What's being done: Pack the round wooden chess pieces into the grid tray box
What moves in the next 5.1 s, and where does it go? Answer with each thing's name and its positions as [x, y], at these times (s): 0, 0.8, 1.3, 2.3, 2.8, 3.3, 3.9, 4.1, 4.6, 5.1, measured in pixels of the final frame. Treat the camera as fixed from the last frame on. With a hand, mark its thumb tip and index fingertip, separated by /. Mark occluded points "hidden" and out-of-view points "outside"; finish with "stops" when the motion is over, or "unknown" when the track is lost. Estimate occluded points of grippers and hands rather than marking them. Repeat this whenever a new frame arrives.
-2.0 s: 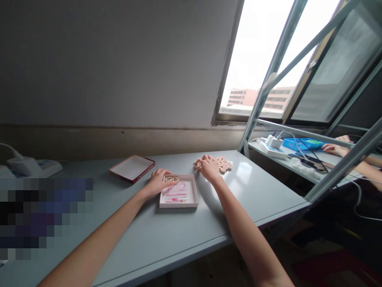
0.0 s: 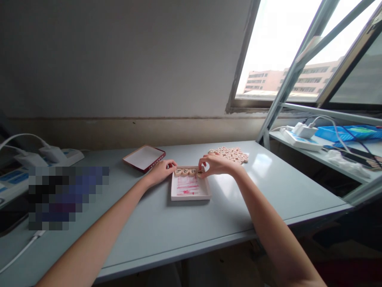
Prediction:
round wooden chess piece: hidden hidden [219, 161] [177, 174] stops
round wooden chess piece: hidden hidden hidden hidden [211, 159] [191, 164] [193, 174] [191, 175] [183, 174] [184, 174]
left hand: [177, 167]/[178, 169] [175, 166]/[176, 167] [173, 164]/[174, 165] [176, 163]/[176, 166] [184, 174]/[177, 166] [185, 173]/[177, 166] [183, 172]/[177, 165] [182, 171]/[176, 166] stops
right hand: [202, 177]/[202, 172] [206, 161]/[207, 163] [222, 165]/[221, 163] [179, 174]/[178, 170] [211, 159]/[209, 157] [191, 165]/[189, 163] [194, 179]/[188, 174] [193, 177]/[191, 175] [186, 175]/[186, 171] [188, 172]/[188, 174]

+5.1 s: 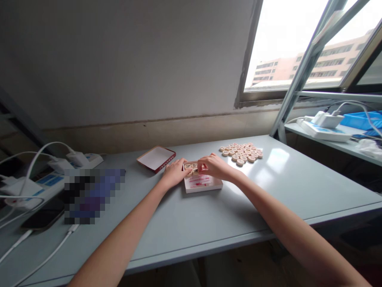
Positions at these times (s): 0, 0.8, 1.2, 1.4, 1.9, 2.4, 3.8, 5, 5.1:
round wooden chess piece: hidden [209, 157] [203, 170] stops
round wooden chess piece: hidden hidden hidden hidden hidden [221, 158] [210, 169] stops
round wooden chess piece: hidden hidden hidden hidden hidden hidden [238, 161] [189, 177] [190, 177]
right hand: [200, 170]/[200, 172] [211, 158]/[208, 158] [206, 167]/[209, 169] [206, 168]/[209, 171] [223, 154]/[221, 147] [222, 156]/[219, 153] [238, 165]/[237, 164] [193, 179]/[193, 176] [192, 179]/[195, 179]

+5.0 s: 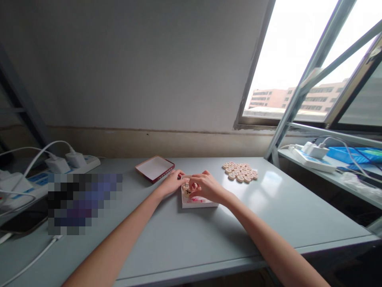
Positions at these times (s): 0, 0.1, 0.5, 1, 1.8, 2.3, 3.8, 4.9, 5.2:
round wooden chess piece: hidden hidden hidden [218, 176] [196, 190] [194, 193] stops
round wooden chess piece: hidden hidden hidden hidden hidden [227, 174] [202, 193] stops
left hand: [187, 179]/[185, 177] [188, 181]/[186, 177] [192, 188]/[188, 177] [192, 191]/[189, 178] [195, 190]/[188, 177] [195, 191]/[188, 177] [191, 183]/[187, 178] [194, 186]/[188, 178] [193, 186]/[188, 178]
right hand: [190, 193]/[190, 191] [190, 194]/[192, 194] [217, 171]/[216, 172] [219, 178]/[219, 177] [200, 188]/[201, 191] [225, 173]/[227, 174] unknown

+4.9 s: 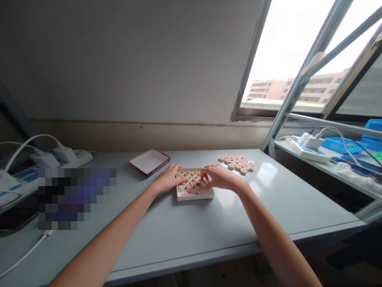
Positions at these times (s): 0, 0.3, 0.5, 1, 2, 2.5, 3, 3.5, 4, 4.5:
round wooden chess piece: hidden hidden hidden hidden hidden [207, 167] [207, 164] [183, 185] [183, 192] [183, 192]
right hand: [207, 186]/[204, 183] [208, 188]/[202, 180] [208, 189]/[207, 187] [215, 160]/[216, 160] unknown

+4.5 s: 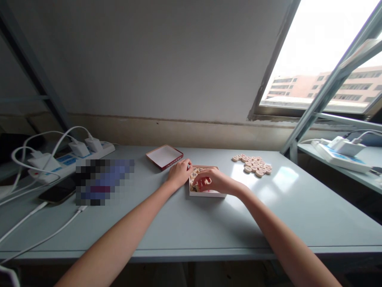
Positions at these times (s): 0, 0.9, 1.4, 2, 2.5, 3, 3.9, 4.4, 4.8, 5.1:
round wooden chess piece: hidden hidden [233, 173] [205, 182] [202, 188] [205, 192] stops
round wooden chess piece: hidden hidden hidden hidden hidden hidden hidden hidden [237, 166] [227, 170]
right hand: [201, 188]/[194, 187] [227, 165]/[225, 164] [235, 174]/[233, 171] [212, 189]/[205, 185] [212, 190]/[210, 193] [234, 161]/[231, 151] [214, 189]/[209, 184] [231, 162]/[232, 151] [241, 163]/[233, 161] [226, 170]/[225, 169]

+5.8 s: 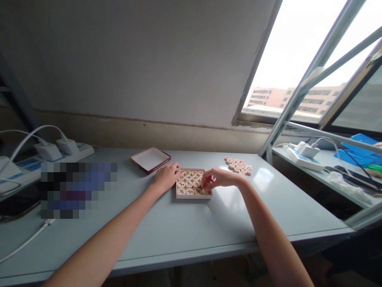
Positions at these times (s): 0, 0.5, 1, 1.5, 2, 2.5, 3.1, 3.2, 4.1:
round wooden chess piece: [205, 189] [205, 190] [212, 197] stops
round wooden chess piece: hidden hidden hidden [227, 165] [193, 169] [187, 175] stops
round wooden chess piece: hidden hidden hidden hidden hidden [226, 165] [220, 165] [215, 165] [193, 175]
left hand: [178, 169]/[178, 170] [178, 169]/[178, 170] [178, 169]/[178, 170] [179, 168]/[180, 170] [182, 167]/[183, 174] [185, 170]/[184, 175] stops
right hand: [206, 191]/[204, 189] [205, 191]/[206, 189] [209, 172]/[208, 171] [225, 166]/[225, 161] [193, 170]/[193, 168] [225, 164]/[225, 157] [220, 165]/[217, 165] [213, 166]/[212, 165] [196, 174]/[193, 166]

